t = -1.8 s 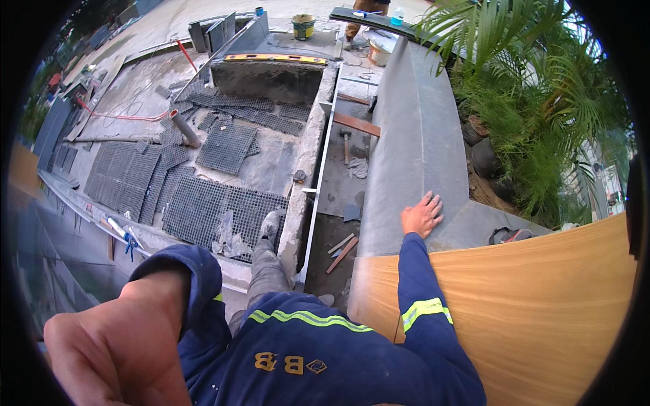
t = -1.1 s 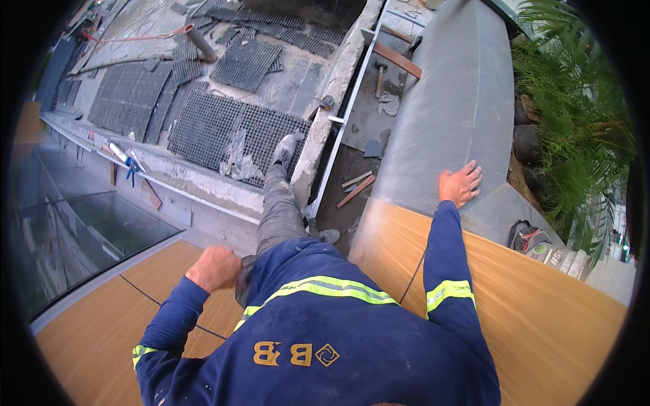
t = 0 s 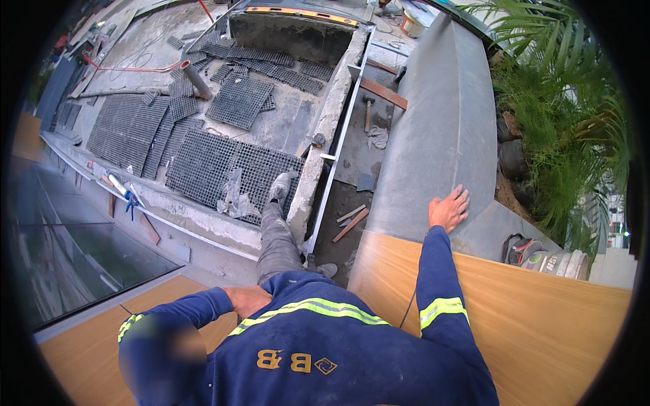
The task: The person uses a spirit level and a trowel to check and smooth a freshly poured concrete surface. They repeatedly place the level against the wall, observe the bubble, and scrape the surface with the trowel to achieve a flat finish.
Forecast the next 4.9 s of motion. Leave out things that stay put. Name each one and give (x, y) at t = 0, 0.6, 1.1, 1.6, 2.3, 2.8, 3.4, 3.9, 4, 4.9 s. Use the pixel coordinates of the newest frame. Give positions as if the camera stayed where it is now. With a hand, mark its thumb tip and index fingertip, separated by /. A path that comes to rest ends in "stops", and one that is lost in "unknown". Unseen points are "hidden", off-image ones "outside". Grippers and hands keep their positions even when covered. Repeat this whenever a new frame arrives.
left hand: (262, 323)/(269, 312) (255, 327)/(259, 314) (250, 328)/(261, 315) (252, 328)/(263, 314) (257, 329)/(268, 314) (256, 322)/(269, 316) (270, 331)/(273, 320) (253, 332)/(263, 318) (249, 329)/(259, 315) (249, 329)/(258, 315)

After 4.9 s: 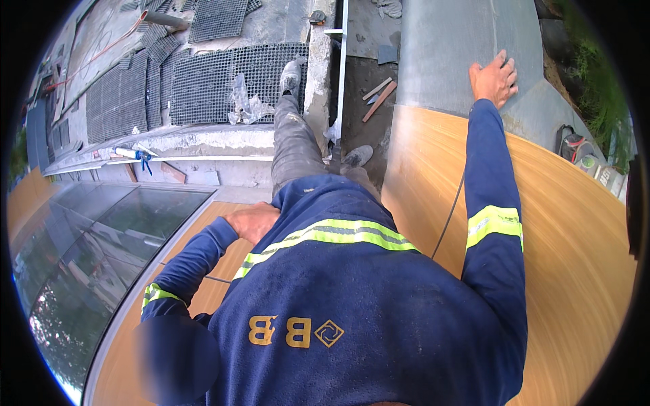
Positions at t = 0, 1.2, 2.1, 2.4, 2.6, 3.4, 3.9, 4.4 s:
left hand: (275, 251)/(283, 231) (284, 249)/(294, 227) (285, 242)/(293, 219) (285, 242)/(296, 217) (285, 242)/(298, 215) stops

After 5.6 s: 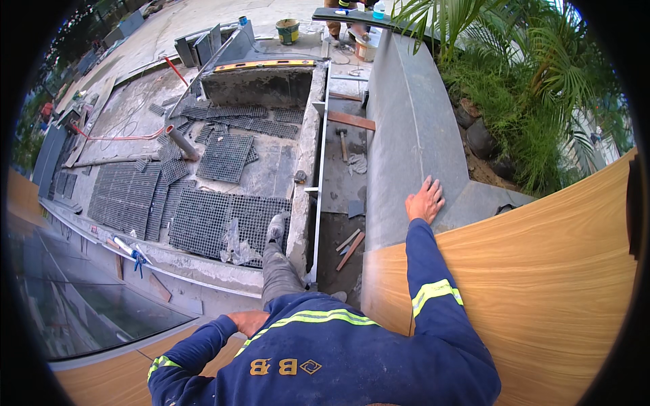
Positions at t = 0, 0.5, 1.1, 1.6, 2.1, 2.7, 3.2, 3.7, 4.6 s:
left hand: (263, 346)/(274, 329) (263, 346)/(272, 329) (260, 346)/(272, 328) (264, 349)/(274, 333) (261, 350)/(272, 335) (261, 349)/(273, 335) (268, 239)/(264, 242) (315, 218)/(309, 216) (318, 224)/(311, 221)

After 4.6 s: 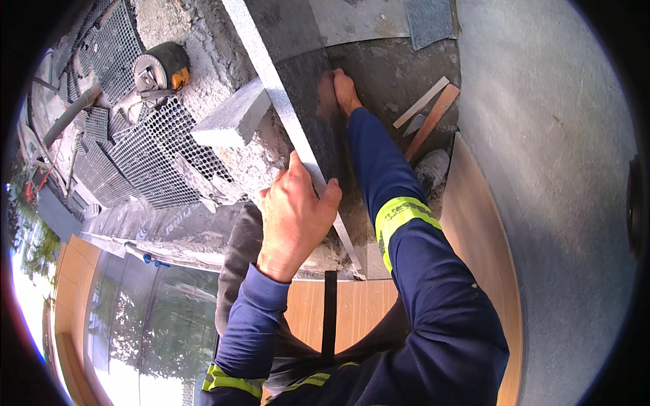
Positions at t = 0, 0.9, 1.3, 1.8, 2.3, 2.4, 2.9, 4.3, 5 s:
left hand: (332, 184)/(305, 172) (322, 140)/(217, 110) (322, 134)/(211, 124) (318, 133)/(211, 122) (324, 125)/(213, 120) (324, 126)/(212, 118) (305, 153)/(203, 110) (272, 162)/(218, 116) (284, 296)/(261, 275)
right hand: (337, 68)/(331, 79) (336, 71)/(329, 79) (336, 71)/(328, 80) (334, 70)/(327, 81) (341, 115)/(339, 106) (344, 145)/(342, 130) (343, 204)/(348, 173) (390, 358)/(391, 352) (453, 335)/(451, 325)

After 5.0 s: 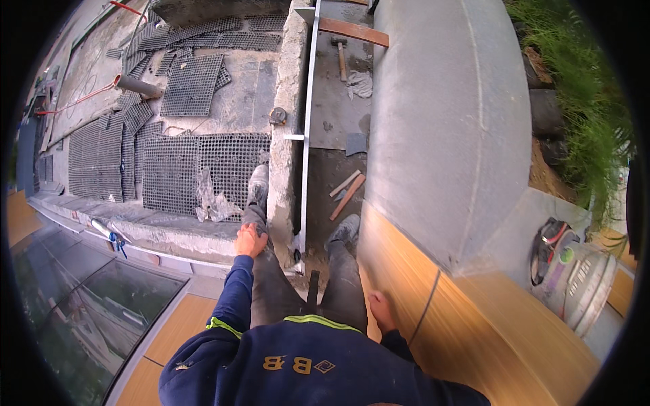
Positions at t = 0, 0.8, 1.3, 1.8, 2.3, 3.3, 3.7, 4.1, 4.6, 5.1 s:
left hand: (264, 235)/(254, 223) (277, 247)/(252, 234) (264, 237)/(246, 230) (256, 238)/(241, 231) (256, 236)/(241, 228) (261, 234)/(251, 232) (260, 221)/(250, 218) (254, 204)/(237, 201) (236, 205)/(225, 197) (167, 169)/(170, 169)
right hand: (369, 294)/(367, 292) (341, 283)/(366, 266) (336, 279)/(364, 266) (332, 279)/(362, 269) (331, 279)/(359, 271) (335, 256)/(354, 242) (445, 71)/(456, 52) (466, 75)/(486, 53) stops

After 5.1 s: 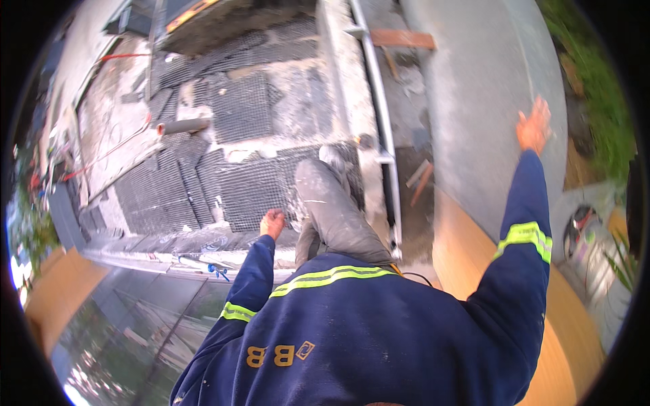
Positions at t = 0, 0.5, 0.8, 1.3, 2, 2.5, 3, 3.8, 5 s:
yellow-orange spirit level: (193, 11) (193, 11) (193, 11) outside outside (345, 20) (492, 36) (361, 55) (475, 179)
left hand: (284, 214)/(283, 210) (239, 144)/(237, 143) (252, 41)/(248, 34) outside (287, 10)/outside (384, 36)/(416, 11) (556, 95)/(574, 77) (411, 94)/(386, 34) (480, 169)/(465, 151)
right hand: (524, 113)/(539, 98) (531, 123)/(549, 122) (513, 103)/(529, 101) (295, 110)/(297, 117) (245, 160)/(247, 158) (272, 190)/(275, 189) (419, 283)/(425, 281) (460, 250)/(461, 240) (429, 165)/(439, 150)

